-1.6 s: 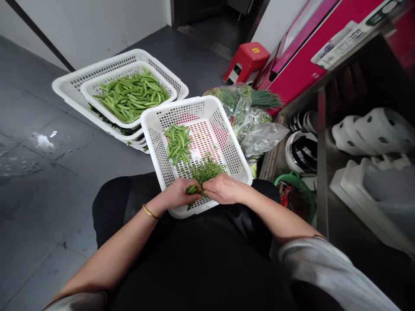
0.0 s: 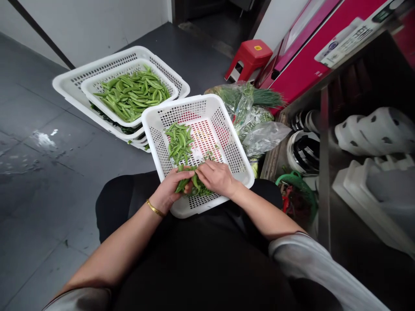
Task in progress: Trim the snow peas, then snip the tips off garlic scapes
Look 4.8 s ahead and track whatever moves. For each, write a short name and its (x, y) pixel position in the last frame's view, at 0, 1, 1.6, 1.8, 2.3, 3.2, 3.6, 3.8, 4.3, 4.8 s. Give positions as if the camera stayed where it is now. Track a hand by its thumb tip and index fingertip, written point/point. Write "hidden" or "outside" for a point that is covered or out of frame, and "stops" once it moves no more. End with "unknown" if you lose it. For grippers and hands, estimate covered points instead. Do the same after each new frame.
handful of green snow peas: (184, 181) (190, 179) (160, 166) (165, 170) (184, 186) (183, 174) (174, 170) (147, 136) hidden hidden
left hand: (194, 173)/(189, 172) (198, 182)/(196, 176) (166, 155)/(166, 159) (178, 162)/(176, 164) (197, 179)/(197, 177) (190, 166)/(187, 164) (176, 155)/(172, 159) (151, 115)/(148, 119) (137, 86)/(144, 94) (179, 151)/(182, 154)
right hand: (201, 171)/(203, 175) (200, 176)/(206, 181) (184, 159)/(189, 157) (191, 159)/(192, 160) (196, 173)/(203, 177) (199, 162)/(198, 170) (190, 161)/(190, 169) (200, 178)/(201, 184) (204, 178)/(208, 179) (187, 147)/(186, 148)

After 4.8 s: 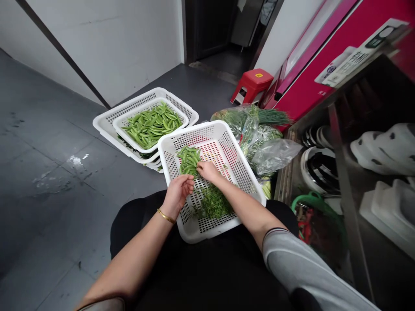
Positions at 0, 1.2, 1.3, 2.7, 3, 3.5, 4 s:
handful of green snow peas: hidden hidden hidden hidden (194, 185) (192, 190) (198, 213)
left hand: (190, 175)/(193, 177) (200, 179)/(197, 177) (200, 178)/(197, 176) (198, 178)/(198, 181) (203, 181)/(200, 186) (206, 194)/(206, 197) (213, 209)/(211, 220)
right hand: (197, 169)/(197, 169) (229, 170)/(229, 173) (228, 172)/(228, 173) (204, 174)/(205, 175) (205, 190)/(209, 195) (239, 164)/(238, 171) (208, 200)/(217, 209)

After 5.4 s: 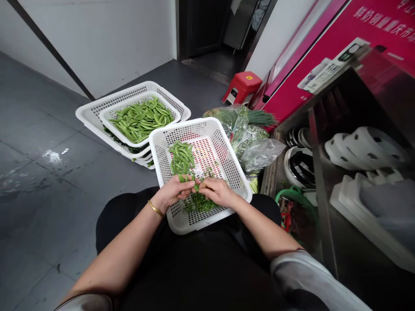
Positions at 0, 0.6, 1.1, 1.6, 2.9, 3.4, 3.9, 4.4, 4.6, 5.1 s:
handful of green snow peas: (185, 181) (189, 192) (160, 166) (165, 167) (190, 179) (179, 176) (192, 194) (204, 186) (193, 187) (167, 174)
left hand: (196, 184)/(196, 185) (200, 195)/(198, 199) (172, 161)/(175, 165) (180, 166)/(179, 168) (194, 171)/(195, 177) (192, 173)/(192, 176) (200, 205)/(200, 207) (215, 193)/(209, 190) (203, 180)/(200, 184) (174, 166)/(171, 166)
right hand: (198, 191)/(200, 195) (203, 189)/(203, 189) (202, 194)/(204, 194) (184, 174)/(189, 174) (211, 180)/(210, 186) (198, 180)/(199, 185) (202, 206)/(209, 207) (207, 185)/(207, 189) (205, 186)/(205, 192) (188, 168)/(192, 164)

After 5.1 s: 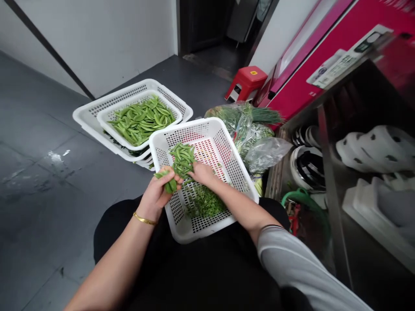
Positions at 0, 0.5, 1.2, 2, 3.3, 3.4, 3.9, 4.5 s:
handful of green snow peas: (169, 182) (179, 183) (171, 181) (186, 183) (199, 208) (197, 206) (161, 184) (181, 182)
left hand: (175, 174)/(173, 173) (195, 181)/(189, 184) (188, 176)/(187, 180) (201, 181)/(193, 184) (210, 215)/(203, 221) (208, 211)/(201, 219) (162, 173)/(167, 169) (195, 182)/(192, 179)
right hand: (190, 172)/(194, 167) (202, 184)/(202, 186) (181, 195)/(183, 189) (198, 191)/(204, 190) (206, 203)/(211, 211) (207, 196)/(209, 205) (212, 202)/(214, 197) (195, 191)/(197, 190)

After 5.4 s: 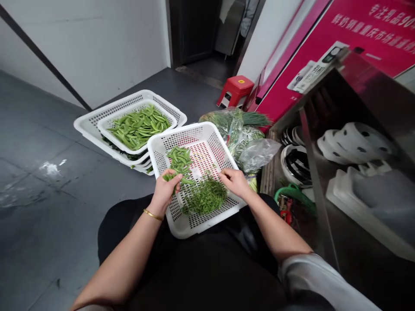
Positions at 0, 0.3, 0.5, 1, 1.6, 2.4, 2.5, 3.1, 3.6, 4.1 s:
handful of green snow peas: (171, 179) (175, 180) (179, 184) (171, 182) (161, 181) (180, 195) (182, 195) (166, 181) (167, 183) (181, 195)
left hand: (184, 175)/(176, 177) (188, 177)/(180, 179) (193, 183)/(185, 183) (183, 180)/(180, 179) (176, 174)/(172, 176) (192, 197)/(194, 194) (194, 198)/(196, 192) (171, 170)/(171, 172) (182, 176)/(176, 179) (194, 195)/(192, 194)
right hand: (217, 174)/(219, 180) (195, 183)/(197, 188) (202, 172)/(202, 179) (195, 183)/(197, 188) (192, 175)/(193, 175) (223, 168)/(220, 169) (210, 184)/(207, 175) (196, 204)/(200, 205) (195, 172)/(197, 172) (200, 195)/(201, 198)

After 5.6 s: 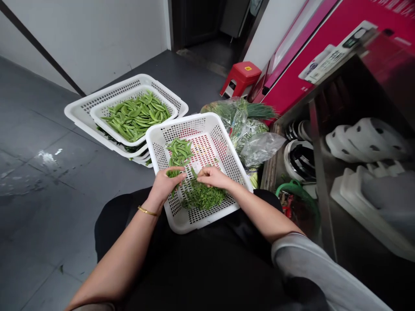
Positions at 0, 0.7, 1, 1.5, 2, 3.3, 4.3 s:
handful of green snow peas: (173, 175) (181, 188) (173, 178) (167, 174) (158, 177) (188, 192) (180, 177)
left hand: (189, 175)/(185, 171) (191, 180)/(188, 180) (184, 171)/(180, 171) (185, 172)/(183, 170) (161, 163)/(160, 166) (199, 181)/(195, 183) (195, 180)/(193, 173)
right hand: (196, 179)/(197, 181) (200, 180)/(202, 185) (209, 178)/(208, 169) (201, 174)/(209, 182) (216, 194)/(214, 187) (198, 178)/(200, 180) (204, 180)/(210, 185)

